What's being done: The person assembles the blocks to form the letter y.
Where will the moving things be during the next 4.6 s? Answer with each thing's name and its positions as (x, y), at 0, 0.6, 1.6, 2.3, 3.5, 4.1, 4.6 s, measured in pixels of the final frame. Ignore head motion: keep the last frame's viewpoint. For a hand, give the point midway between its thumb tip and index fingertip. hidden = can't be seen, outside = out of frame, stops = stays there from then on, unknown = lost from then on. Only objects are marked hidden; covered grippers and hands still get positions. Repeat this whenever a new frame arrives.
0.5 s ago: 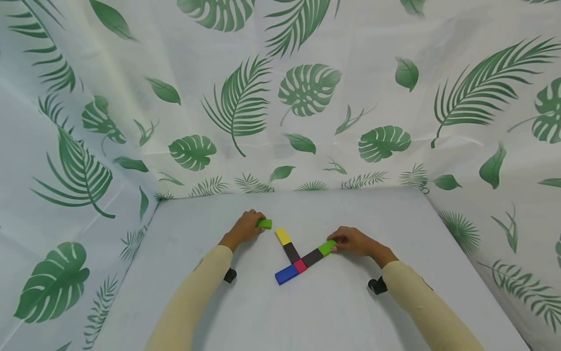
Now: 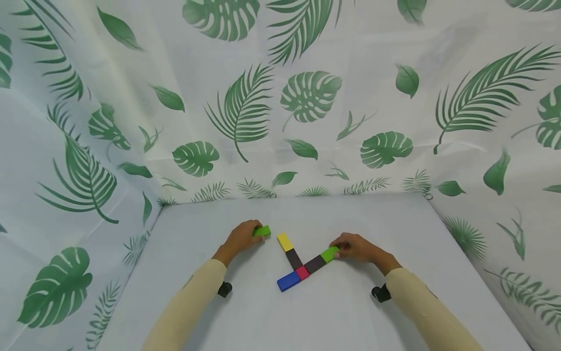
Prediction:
green rectangular block: (262, 231) (260, 238) (259, 254) (258, 261) (258, 274) (259, 279) (260, 283)
left hand: (273, 233) (271, 239) (272, 254) (271, 261) (271, 275) (272, 278) (273, 282)

